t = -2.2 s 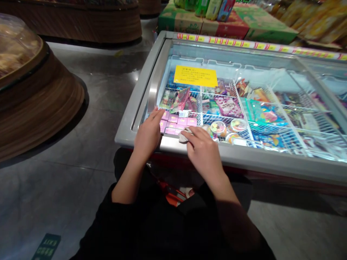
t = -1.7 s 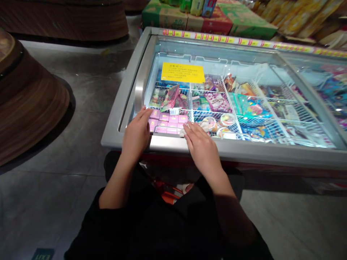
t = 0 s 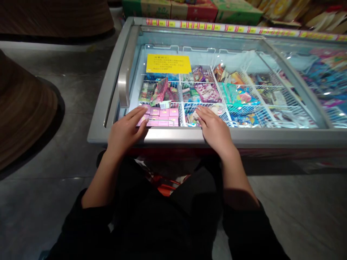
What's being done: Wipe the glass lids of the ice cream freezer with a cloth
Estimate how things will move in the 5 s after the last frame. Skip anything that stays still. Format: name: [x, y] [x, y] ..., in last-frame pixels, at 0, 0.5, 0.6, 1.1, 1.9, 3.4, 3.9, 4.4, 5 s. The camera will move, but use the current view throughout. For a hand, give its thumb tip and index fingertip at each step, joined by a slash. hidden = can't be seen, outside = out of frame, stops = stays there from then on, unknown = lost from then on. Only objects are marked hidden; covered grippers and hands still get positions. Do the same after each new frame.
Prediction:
small white cloth: [197, 116] [166, 127] [167, 130] [147, 134] [165, 137] [187, 125] [158, 119] [134, 111] [130, 108]
left hand: [145, 120]/[149, 109] [143, 121]/[149, 108] [142, 121]/[148, 108] [139, 120]/[146, 107] [139, 119]/[144, 108] [178, 125]/[186, 111] [116, 112]/[123, 99] [112, 114]/[118, 100] [114, 116]/[120, 101]
right hand: [198, 120]/[190, 111] [174, 132]/[160, 120] [177, 136]/[161, 125] [157, 138]/[141, 131] [173, 140]/[161, 132] [195, 130]/[186, 118] [159, 122]/[154, 122] [138, 114]/[128, 112] [134, 114]/[123, 107]

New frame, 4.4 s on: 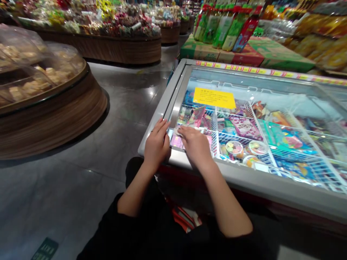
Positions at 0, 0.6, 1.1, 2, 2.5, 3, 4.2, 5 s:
small white cloth: [180, 133] [177, 130] [181, 123] [190, 126] [187, 129] [183, 119] [190, 117] [189, 103]
left hand: [164, 133]/[172, 122] [165, 134]/[174, 123] [172, 136]/[179, 122] [172, 137]/[178, 122] [172, 137]/[177, 122] [170, 135]/[177, 122] [177, 110]/[184, 99] [176, 110]/[183, 100]
right hand: [183, 137]/[174, 133] [179, 136]/[171, 127] [184, 130]/[178, 122] [192, 132]/[185, 123] [191, 133]/[182, 125] [188, 127]/[180, 119] [194, 121]/[186, 115] [193, 109]/[188, 102]

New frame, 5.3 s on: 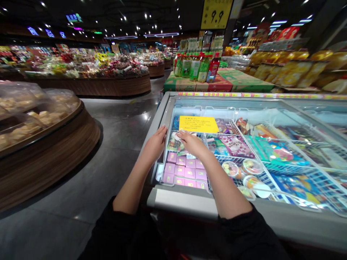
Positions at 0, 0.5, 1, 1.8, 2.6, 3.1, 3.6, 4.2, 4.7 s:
small white cloth: [178, 136] [178, 135] [179, 130] [185, 123] [185, 128] [180, 127] [177, 124] [176, 122] [177, 116]
left hand: [164, 137]/[169, 128] [167, 124]/[171, 118] [167, 126]/[171, 119] [168, 125]/[172, 119] [168, 125]/[172, 119] [168, 125]/[172, 119] [168, 125]/[171, 119] [169, 122]/[173, 115] [171, 114]/[176, 109]
right hand: [181, 139]/[174, 134] [181, 139]/[173, 134] [182, 135]/[175, 131] [186, 129]/[181, 125] [188, 131]/[182, 128] [185, 132]/[176, 129] [183, 131]/[175, 125] [182, 129]/[174, 123] [181, 123]/[173, 119]

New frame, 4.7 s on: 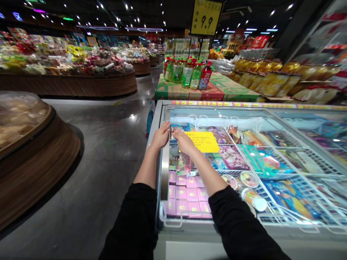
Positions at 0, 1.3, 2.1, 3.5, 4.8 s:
small white cloth: [173, 131] [176, 135] [177, 126] [173, 123] [176, 123]
left hand: [168, 131]/[172, 124] [166, 131]/[172, 123] [166, 131]/[172, 124] [166, 131]/[172, 124] [167, 119]/[172, 114]
right hand: [178, 140]/[169, 134] [185, 142]/[174, 135] [183, 132]/[175, 127] [180, 129]/[172, 123] [184, 127]/[174, 123]

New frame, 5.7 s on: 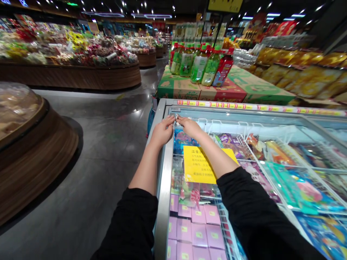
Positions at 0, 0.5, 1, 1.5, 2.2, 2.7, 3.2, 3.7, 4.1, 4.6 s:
small white cloth: [177, 118] [178, 112] [176, 110] [180, 107] [178, 108] [175, 109] [179, 109] [178, 112] [185, 108] [185, 107]
right hand: [185, 127]/[174, 120] [183, 121]/[174, 114] [182, 115]/[173, 111] [186, 114]/[178, 108] [182, 112]/[175, 108] [179, 112]/[173, 107] [182, 112]/[176, 108] [182, 117]/[175, 113] [188, 112]/[183, 108] [187, 112]/[182, 109]

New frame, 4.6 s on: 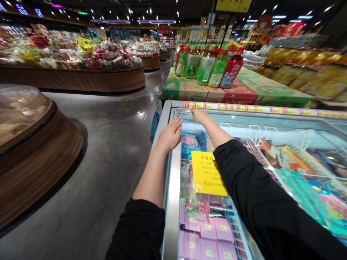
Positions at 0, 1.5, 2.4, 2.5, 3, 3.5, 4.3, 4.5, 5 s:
small white cloth: [191, 110] [188, 122] [190, 116] [193, 118] [188, 121] [187, 130] [191, 126] [195, 134] [197, 130]
right hand: [193, 114]/[188, 112] [192, 126]/[184, 121] [193, 121]/[185, 117] [197, 123]/[189, 118] [190, 126]/[184, 121] [191, 134]/[183, 128] [195, 133]/[186, 126] [200, 141]/[189, 133] [200, 136]/[191, 129]

